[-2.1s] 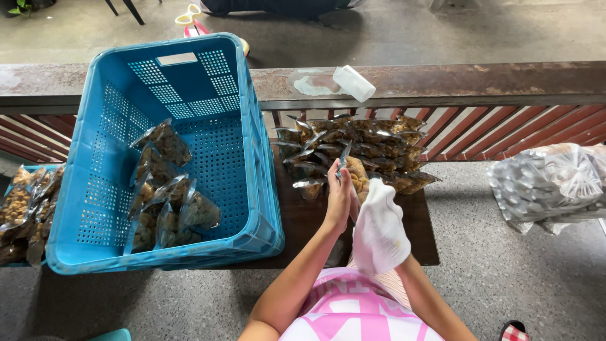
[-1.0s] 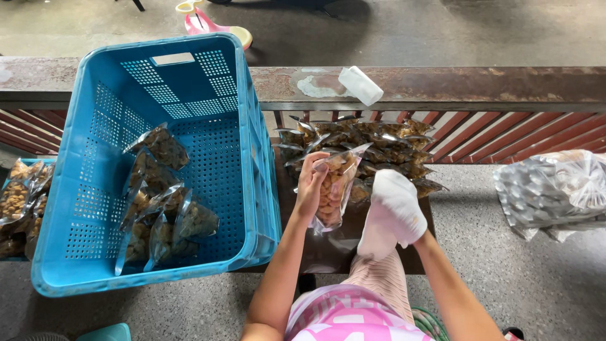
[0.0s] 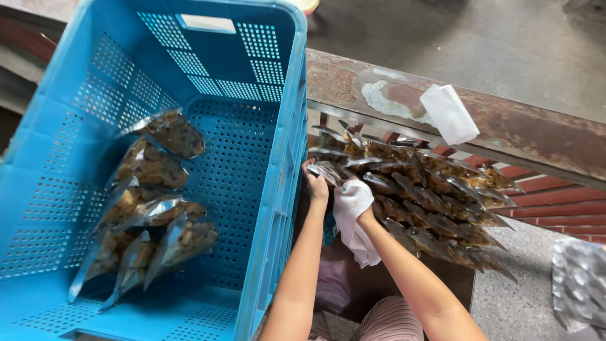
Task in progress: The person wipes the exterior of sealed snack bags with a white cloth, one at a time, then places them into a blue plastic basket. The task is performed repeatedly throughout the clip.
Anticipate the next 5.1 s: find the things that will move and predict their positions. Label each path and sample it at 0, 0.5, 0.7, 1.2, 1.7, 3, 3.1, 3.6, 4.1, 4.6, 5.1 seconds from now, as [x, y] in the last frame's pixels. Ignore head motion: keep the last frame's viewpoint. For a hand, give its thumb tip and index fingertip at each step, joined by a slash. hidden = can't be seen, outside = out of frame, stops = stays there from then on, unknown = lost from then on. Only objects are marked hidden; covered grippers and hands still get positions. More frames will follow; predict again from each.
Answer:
white cloth: [354, 216] [349, 208] [358, 212] [385, 260] [234, 184] outside outside outside outside outside outside
sealed snack bag: [326, 175] [317, 171] [313, 177] [311, 191] stops
sealed snack bag: [172, 134] [172, 134] [172, 134] [172, 134] [163, 138] [221, 266] [265, 276] [341, 334] outside outside outside
left hand: [321, 170]/[311, 152] [314, 172]/[301, 158] [311, 176]/[301, 167] outside [98, 142]/[102, 126] outside outside outside outside outside outside
right hand: [336, 186]/[342, 189] [334, 188]/[336, 186] [342, 197]/[341, 189] [321, 235]/[338, 198] [169, 158]/[186, 125] outside/[208, 279] outside/[268, 337] outside outside outside outside

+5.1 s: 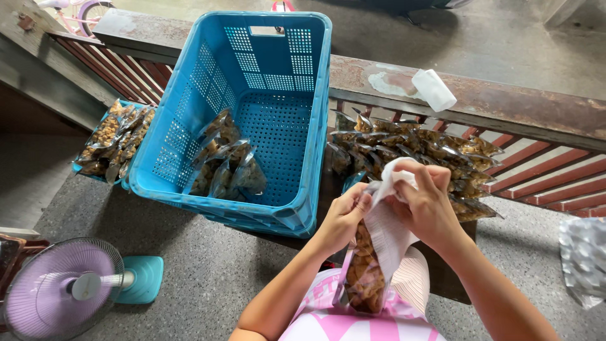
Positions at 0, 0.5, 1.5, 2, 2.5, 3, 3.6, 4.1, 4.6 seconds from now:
white cloth: [390, 213] [382, 221] [399, 209] [371, 182] [443, 139] [377, 208] [391, 208] [423, 216] [396, 212]
sealed snack bag: [366, 258] [365, 259] [362, 249] [368, 254] [358, 239] [345, 248] [356, 246] [382, 202] [392, 169]
left hand: [371, 196]/[379, 194] [366, 198]/[374, 191] [352, 194]/[352, 195] [359, 200]/[363, 195] [350, 179]/[351, 176] [355, 184]/[360, 178] [366, 183]/[372, 178] [365, 139]/[365, 142] [384, 161]/[395, 161]
right hand: [390, 204]/[391, 189] [378, 211]/[364, 196] [410, 202]/[406, 195] [373, 206]/[371, 195] [457, 155]/[445, 162] [372, 202]/[373, 186] [389, 212]/[385, 189] [412, 197]/[401, 179] [393, 212]/[403, 180]

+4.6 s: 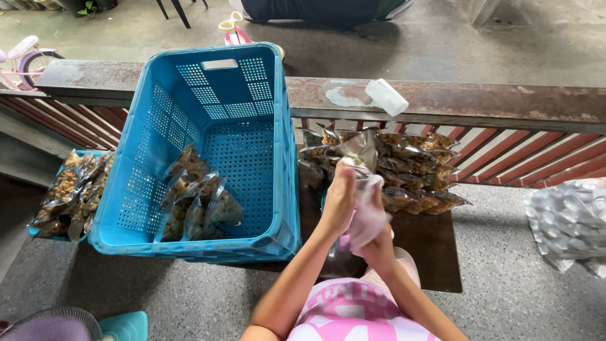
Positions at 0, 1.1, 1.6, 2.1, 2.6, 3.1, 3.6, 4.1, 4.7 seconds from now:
white cloth: [366, 216] [354, 204] [392, 237] [389, 239] [391, 247] [393, 231] [359, 210] [340, 196] [361, 193]
sealed snack bag: [358, 175] [334, 168] [350, 184] [370, 189] [386, 190] [352, 198] [328, 188] [318, 177] [319, 183]
left hand: [348, 170]/[360, 168] [319, 188]/[361, 173] [313, 190]/[343, 192] [344, 197]/[357, 159] [388, 195]/[375, 165] [352, 180]/[356, 171] [315, 180]/[316, 172] [310, 173]/[306, 163] [359, 181]/[354, 179]
right hand: [364, 216]/[368, 185] [347, 215]/[373, 175] [378, 230]/[391, 214] [374, 261]/[386, 223] [379, 237]/[408, 203] [409, 198]/[394, 177] [334, 187]/[336, 180] [322, 181]/[326, 168] [370, 199]/[364, 198]

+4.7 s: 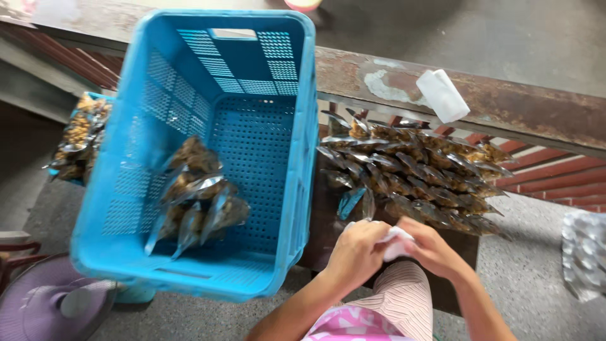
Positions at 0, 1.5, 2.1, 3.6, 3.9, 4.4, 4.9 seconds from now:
white cloth: [393, 242] outside outside [449, 339] [466, 312] outside outside
sealed snack bag: [224, 212] [364, 327] outside [386, 340] [387, 340] outside [400, 339]
left hand: [394, 238]/[389, 235] [348, 293]/[345, 281] [436, 314]/[442, 293] [405, 295]/[424, 292] [417, 312]/[432, 310] [430, 324]/[441, 311] [413, 298]/[429, 291]
right hand: [401, 245]/[392, 238] outside/[472, 302] outside [457, 340]/[468, 313] [476, 316]/[488, 313] [456, 333]/[459, 305] [468, 329]/[474, 307]

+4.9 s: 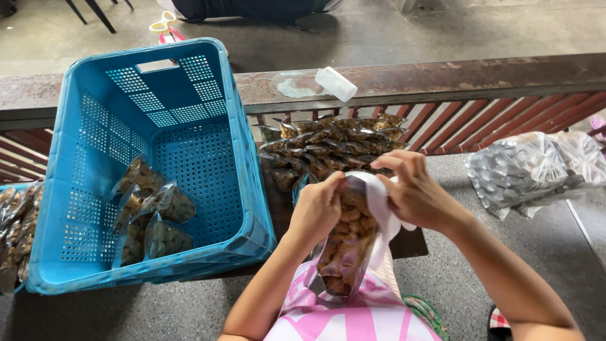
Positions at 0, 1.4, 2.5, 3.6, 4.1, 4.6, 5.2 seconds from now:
white cloth: [381, 210] [376, 200] [375, 176] [381, 204] [382, 211] [383, 173] [367, 226]
sealed snack bag: [347, 239] [358, 166] [339, 147] [325, 150] [343, 160] [353, 167] [336, 163]
left hand: [337, 190]/[345, 179] [360, 159]/[347, 142] [350, 166]/[349, 145] [295, 141]/[327, 133] [325, 147]/[331, 132] [347, 182]/[370, 161] [317, 145]/[330, 134]
right hand: [381, 199]/[378, 180] [352, 215]/[355, 194] [344, 187]/[352, 172] [363, 196]/[369, 180] [367, 215]/[374, 197] [359, 184]/[378, 157] [369, 229]/[376, 209]

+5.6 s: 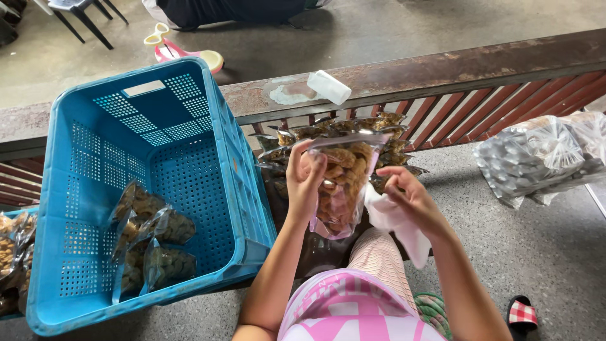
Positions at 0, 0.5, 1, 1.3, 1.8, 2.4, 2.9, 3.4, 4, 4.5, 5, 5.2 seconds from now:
white cloth: [398, 220] [347, 204] [313, 214] [307, 209] [319, 217] [322, 205] [329, 215] [354, 230] [285, 203] [302, 186] [295, 201] [293, 197]
sealed snack bag: [341, 185] [311, 168] [290, 197] [282, 200] [282, 202] [279, 205] [279, 205] [279, 205] hidden hidden hidden hidden
sealed snack bag: [169, 227] [169, 227] [169, 227] [169, 227] [169, 227] [169, 227] [169, 227] [169, 227] [158, 224] [149, 221] [100, 146] [156, 209]
sealed snack bag: [300, 195] [300, 195] [300, 195] [300, 195] [300, 195] [310, 187] [299, 186] [280, 187] hidden hidden hidden hidden
left hand: [322, 158]/[318, 145] [291, 162]/[286, 148] [289, 190]/[270, 182] [281, 196]/[262, 188] [280, 191]/[260, 194] [296, 201]/[300, 186] [311, 202]/[309, 184] [331, 207]/[335, 193] [168, 185]/[147, 177] [133, 215]/[129, 207] [72, 149]/[60, 149] [119, 172]/[79, 177]
right hand: [384, 193]/[382, 176] [320, 178]/[317, 160] [303, 195]/[290, 181] [289, 197]/[281, 177] [314, 205]/[317, 205] [328, 189]/[322, 181] [332, 201]/[336, 198] [349, 219]/[344, 221] [273, 183]/[273, 174] [280, 176]/[281, 164] [271, 179]/[271, 163] [270, 190]/[269, 166]

